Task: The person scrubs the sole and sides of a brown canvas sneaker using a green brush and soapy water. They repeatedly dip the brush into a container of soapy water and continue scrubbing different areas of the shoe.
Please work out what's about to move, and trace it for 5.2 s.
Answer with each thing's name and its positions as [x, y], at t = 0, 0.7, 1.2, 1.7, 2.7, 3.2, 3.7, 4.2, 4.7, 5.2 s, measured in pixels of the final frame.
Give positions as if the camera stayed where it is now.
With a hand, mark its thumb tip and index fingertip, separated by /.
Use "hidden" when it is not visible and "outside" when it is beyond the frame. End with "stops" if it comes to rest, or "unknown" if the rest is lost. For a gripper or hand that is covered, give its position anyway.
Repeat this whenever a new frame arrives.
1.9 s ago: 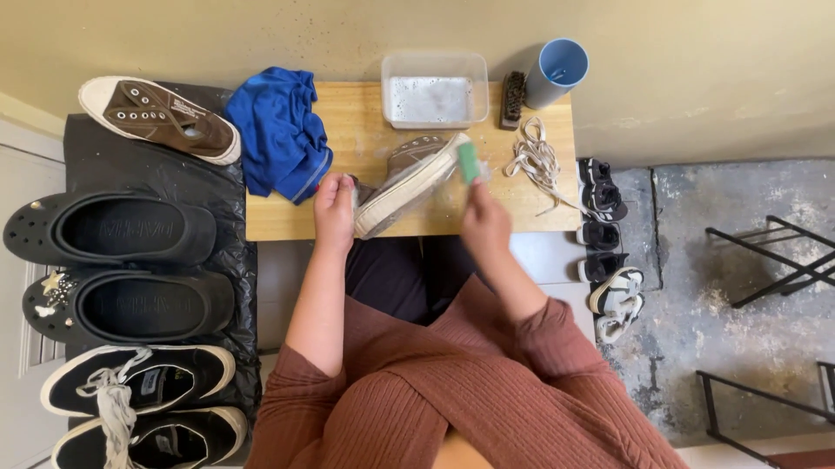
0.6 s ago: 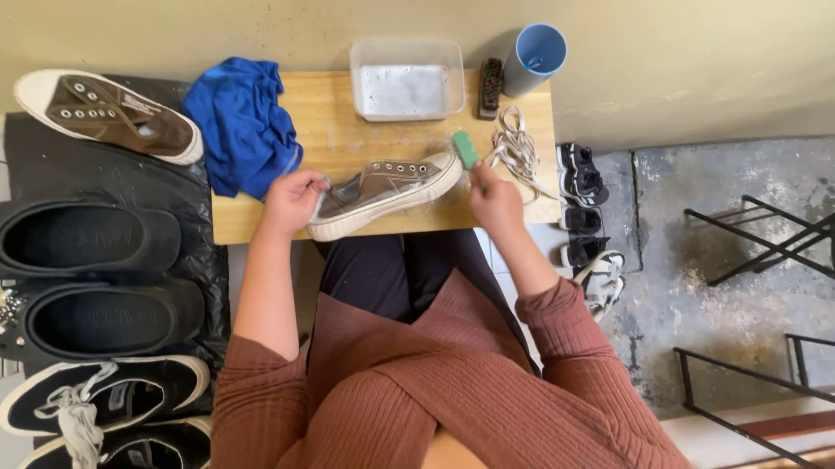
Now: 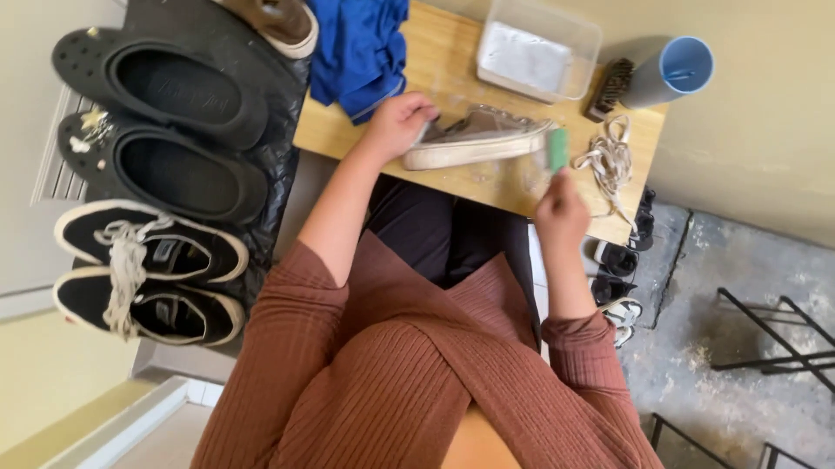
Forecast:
brown canvas sneaker with white sole: [478, 139] [479, 137] [480, 135] [477, 133] [469, 134] [479, 143] [473, 145] [469, 147] [464, 157] [468, 158]
green scrub brush: [557, 149] [519, 131] [462, 150] [527, 138] [501, 161] [490, 160] [551, 139] [521, 158] [536, 156] [554, 160]
left hand: [435, 108]/[437, 112] [435, 108]/[439, 121] [429, 103]/[433, 118] [429, 104]/[434, 119] [422, 105]/[426, 118] [434, 118]/[435, 132] [429, 120]/[430, 131] [420, 116]/[422, 123] [429, 131]/[429, 140] [426, 126]/[424, 135]
right hand: [551, 187]/[547, 179] [513, 174]/[512, 164] [477, 187]/[471, 187] [510, 177]/[509, 166] [508, 192]/[507, 184] [501, 200]/[503, 186] [541, 179]/[539, 169] [537, 187]/[536, 177] [538, 193]/[537, 183] [542, 197]/[544, 187]

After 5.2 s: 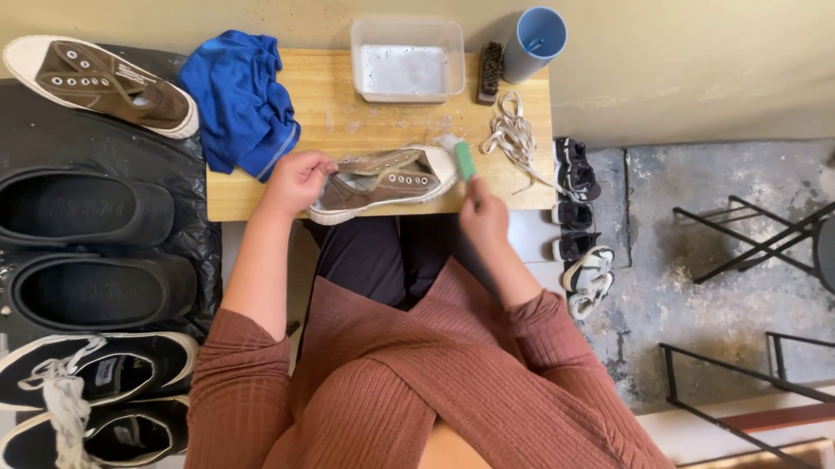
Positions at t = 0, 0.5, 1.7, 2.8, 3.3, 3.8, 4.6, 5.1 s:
brown canvas sneaker with white sole: [384, 182] [377, 177] [382, 164] [377, 154] [379, 160] [381, 161] [377, 164] [373, 167]
green scrub brush: [465, 160] [459, 158] [437, 140] [412, 152] [431, 133] [400, 164] [428, 135] [426, 138]
left hand: [333, 164]/[334, 173] [318, 149]/[321, 160] [331, 131]/[339, 142] [320, 122]/[329, 137] [324, 130]/[331, 146] stops
right hand: [465, 198]/[464, 187] [459, 191]/[457, 192] [431, 182]/[427, 175] [421, 198]/[422, 180] [441, 174]/[436, 167] [423, 196]/[420, 185] [435, 172]/[432, 168] [426, 172]/[426, 174]

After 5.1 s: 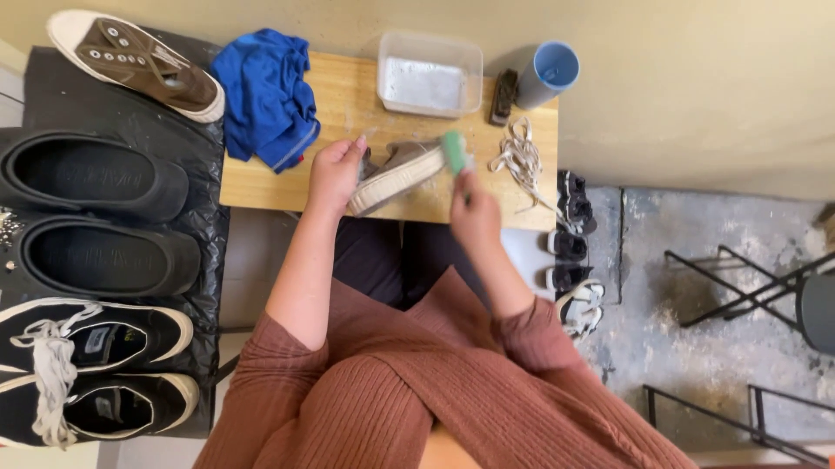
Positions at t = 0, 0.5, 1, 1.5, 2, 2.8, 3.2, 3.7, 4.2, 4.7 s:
brown canvas sneaker with white sole: [398, 175] [401, 172] [401, 173] [404, 174] [409, 176] [411, 185] [419, 175] [413, 177] [399, 178] [401, 188]
green scrub brush: [454, 152] [437, 162] [438, 157] [432, 166] [479, 146] [429, 189] [402, 194] [461, 166] [462, 176] [464, 174]
left hand: [358, 138]/[363, 153] [359, 138]/[365, 148] [358, 144]/[365, 156] [358, 144]/[362, 155] [364, 152]/[366, 158] [363, 156]/[367, 172] [359, 138]/[363, 158] [358, 139]/[361, 159] [349, 140]/[349, 151] [354, 152]/[353, 165]
right hand: [451, 185]/[449, 187] [441, 192]/[440, 189] [442, 187]/[440, 187] [440, 205]/[437, 196] [478, 186]/[473, 176] [449, 228]/[446, 209] [421, 229]/[419, 231] [453, 209]/[449, 202] [478, 202]/[476, 198] [478, 200]/[477, 200]

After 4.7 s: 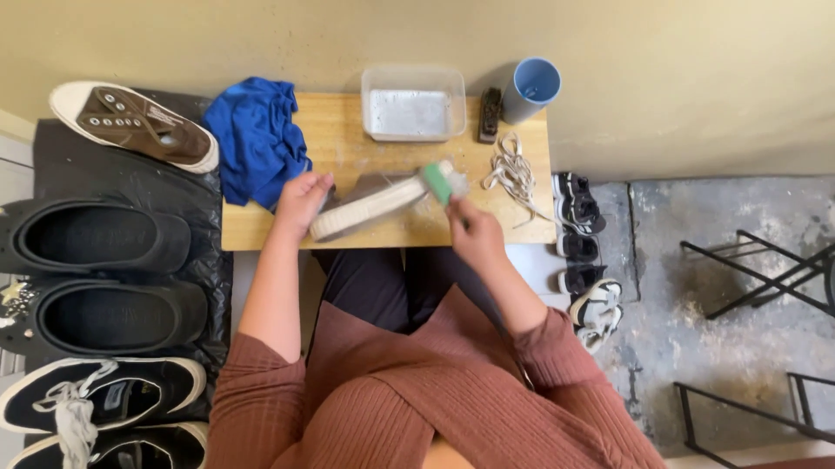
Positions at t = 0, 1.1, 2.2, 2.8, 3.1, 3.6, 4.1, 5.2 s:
brown canvas sneaker with white sole: [378, 203] [380, 205] [392, 194] [398, 205] [394, 198] [398, 194] stops
green scrub brush: [436, 182] [448, 185] [449, 157] [455, 203] [463, 176] [456, 203] [475, 186] [459, 147]
left hand: [327, 174]/[328, 187] [337, 171]/[339, 186] [409, 209]/[402, 181] [409, 216]/[403, 189] [408, 212]/[402, 186] [408, 212]/[401, 186] [404, 212]/[400, 186] [385, 213]/[401, 182]
right hand: [453, 206]/[452, 207] [456, 216]/[455, 218] [459, 196]/[460, 182] [466, 225]/[465, 208] [467, 206]/[467, 199] [462, 223]/[459, 222] [473, 208]/[472, 206] [477, 159]/[477, 166]

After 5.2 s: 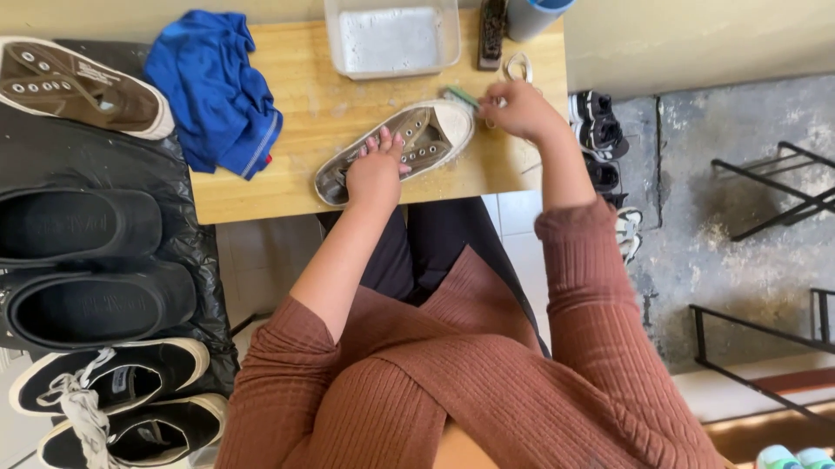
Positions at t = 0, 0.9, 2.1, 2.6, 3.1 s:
green scrub brush: [462, 98] [465, 92] [478, 152] [483, 136] [474, 144]
left hand: [383, 177]/[397, 139] [372, 177]/[394, 135] [410, 170]/[401, 137] [411, 172]/[404, 140] [412, 177]/[404, 145]
right hand: [484, 112]/[484, 119] [484, 98]/[482, 101] [475, 182]/[471, 182] [476, 165]/[477, 160] [463, 185]/[462, 178]

